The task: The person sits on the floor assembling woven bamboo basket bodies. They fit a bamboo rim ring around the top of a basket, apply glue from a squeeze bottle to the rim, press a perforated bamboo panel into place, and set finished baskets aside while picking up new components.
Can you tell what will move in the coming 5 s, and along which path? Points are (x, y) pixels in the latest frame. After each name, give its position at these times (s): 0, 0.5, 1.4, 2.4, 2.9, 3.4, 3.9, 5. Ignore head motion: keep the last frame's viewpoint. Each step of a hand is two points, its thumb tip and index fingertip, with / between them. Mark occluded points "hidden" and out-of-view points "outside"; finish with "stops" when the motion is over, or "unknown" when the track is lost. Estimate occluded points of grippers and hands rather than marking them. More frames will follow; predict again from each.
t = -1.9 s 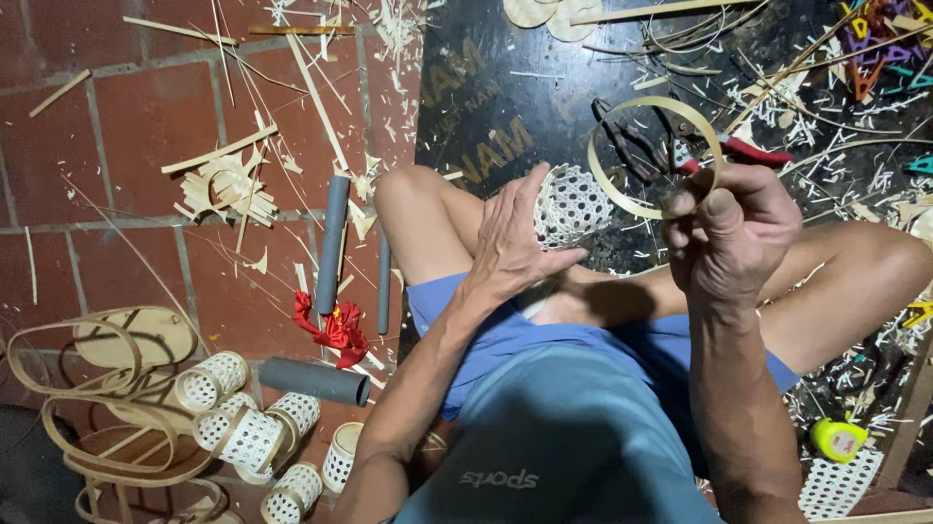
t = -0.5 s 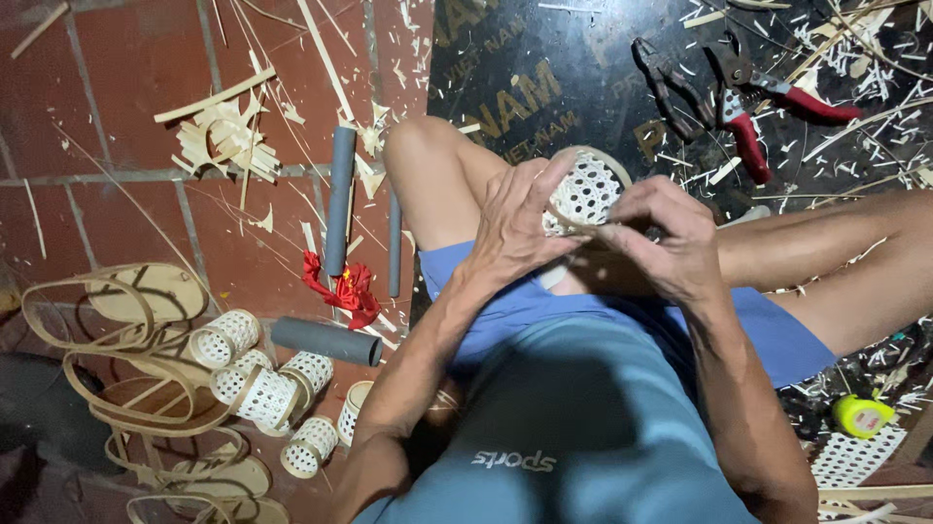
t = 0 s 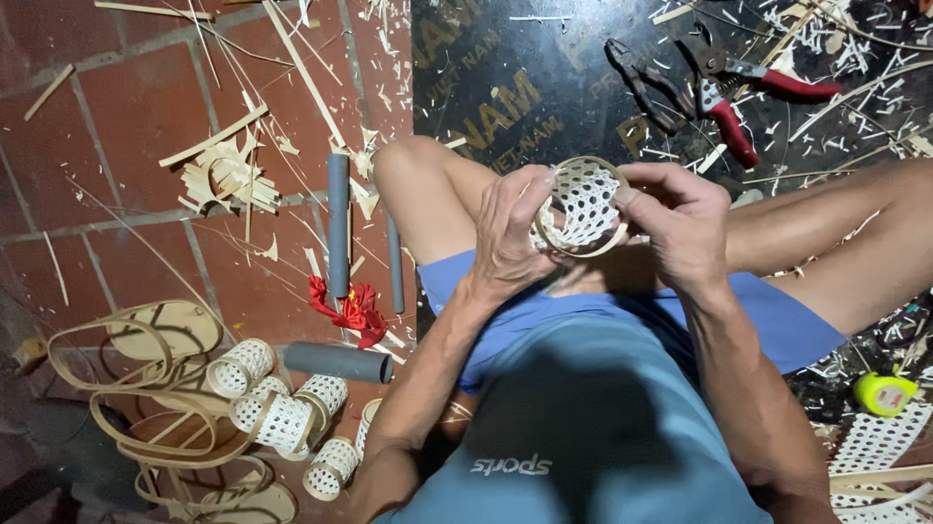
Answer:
white perforated woven basket body: (582, 205) (572, 166) (584, 148) stops
bamboo rim ring: (582, 207) (579, 168) (583, 146) hidden hidden hidden hidden hidden
bamboo rim ring: hidden hidden hidden hidden hidden hidden outside (675, 96)
left hand: (590, 245)/(548, 178) (588, 202)/(546, 140) (554, 139)/(555, 124) (573, 122)/(573, 118) (574, 136)/(567, 119) (549, 163)/(532, 132) (514, 96)/(519, 79) (652, 43)/(668, 55)
right hand: (626, 190)/(622, 176) (614, 184)/(618, 152) (605, 159)/(617, 132) (596, 114)/(601, 109) (590, 134)/(612, 125) outside outside (749, 42)/(726, 41)

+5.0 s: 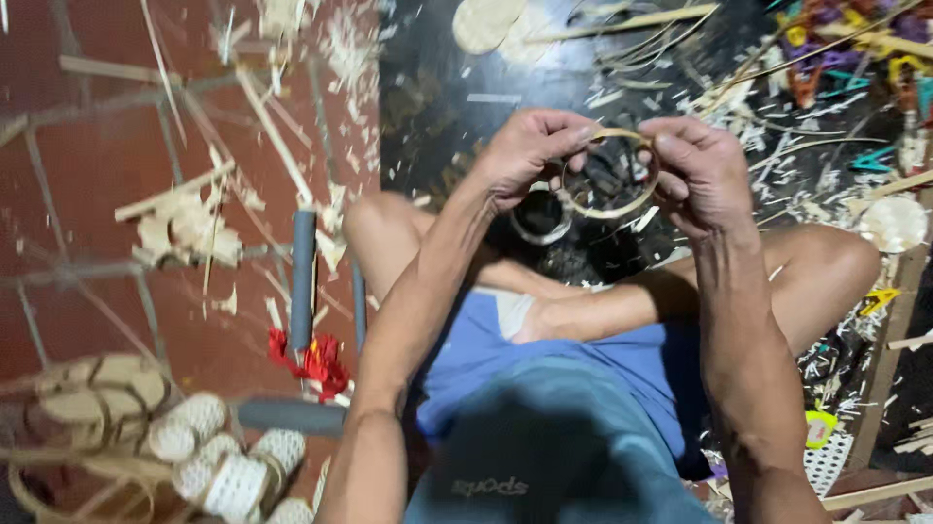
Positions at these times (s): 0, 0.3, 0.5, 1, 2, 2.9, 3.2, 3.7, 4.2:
bamboo rim ring: (609, 173) (576, 193) (570, 203) (558, 230) (541, 208) (553, 222) stops
left hand: (587, 131)/(601, 140) (536, 170)/(549, 164) (532, 186)/(545, 178) (531, 228)/(523, 201) (519, 194)/(520, 184) (528, 209)/(530, 194) (537, 194)/(548, 184) (526, 208)/(518, 185) (530, 224)/(520, 204)
right hand: (665, 134)/(647, 131) (627, 169)/(602, 178) (623, 188)/(593, 206) (587, 211)/(586, 186) (560, 188)/(554, 176) (574, 199)/(571, 190) (574, 191)/(571, 184) (593, 199)/(589, 192) (581, 218)/(578, 217)

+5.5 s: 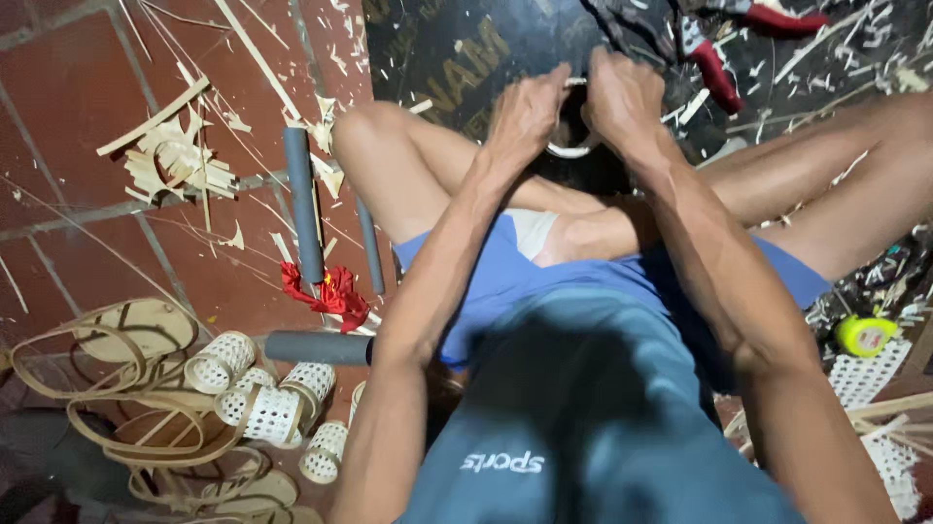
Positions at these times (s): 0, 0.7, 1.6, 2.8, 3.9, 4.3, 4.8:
white perforated woven basket body: (570, 121) (589, 123) (582, 127) (575, 131) (619, 98) (555, 104) (561, 114)
bamboo rim ring: (570, 118) (589, 120) (582, 124) hidden (655, 105) hidden hidden
left hand: (561, 90)/(561, 83) (562, 97)/(563, 77) (557, 93)/(558, 95) (556, 105)/(553, 106) (563, 130)/(572, 121) (569, 150)/(566, 143) (536, 104)/(533, 97)
right hand: (590, 87)/(598, 66) (571, 174)/(578, 171) (569, 163)/(573, 150) (590, 98)/(597, 46) (610, 74)/(608, 48) (631, 51)/(621, 62) (589, 87)/(591, 85)

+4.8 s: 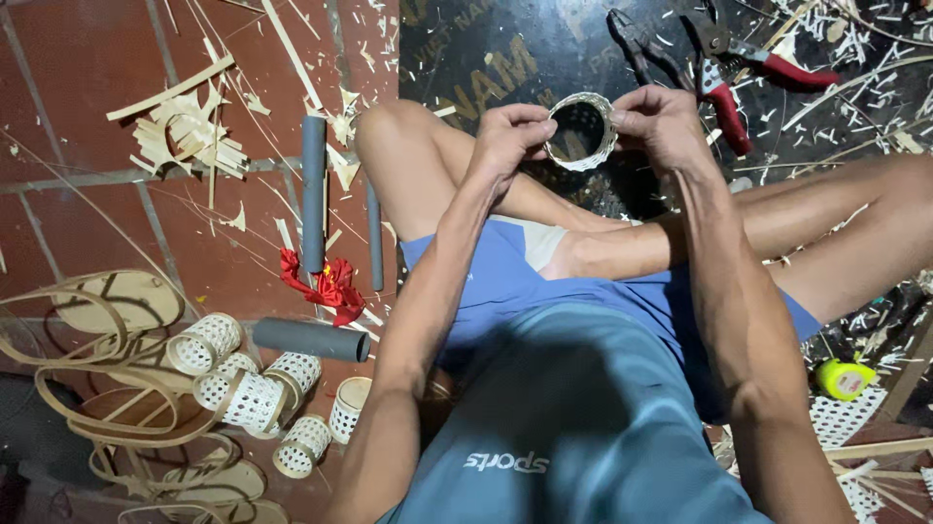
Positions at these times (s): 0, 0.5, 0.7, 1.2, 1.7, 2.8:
white perforated woven basket body: (580, 132) (580, 136) (579, 139) (583, 155) (586, 162) (589, 164)
left hand: (557, 120)/(555, 113) (556, 123)/(552, 116) (555, 116)/(556, 104) (564, 123)/(568, 122) (566, 166)/(562, 148) (570, 132)/(571, 131)
right hand: (611, 110)/(613, 108) (604, 110)/(605, 107) (614, 102)/(609, 105) (593, 114)/(597, 114) (603, 171)/(616, 153) (589, 132)/(611, 135)

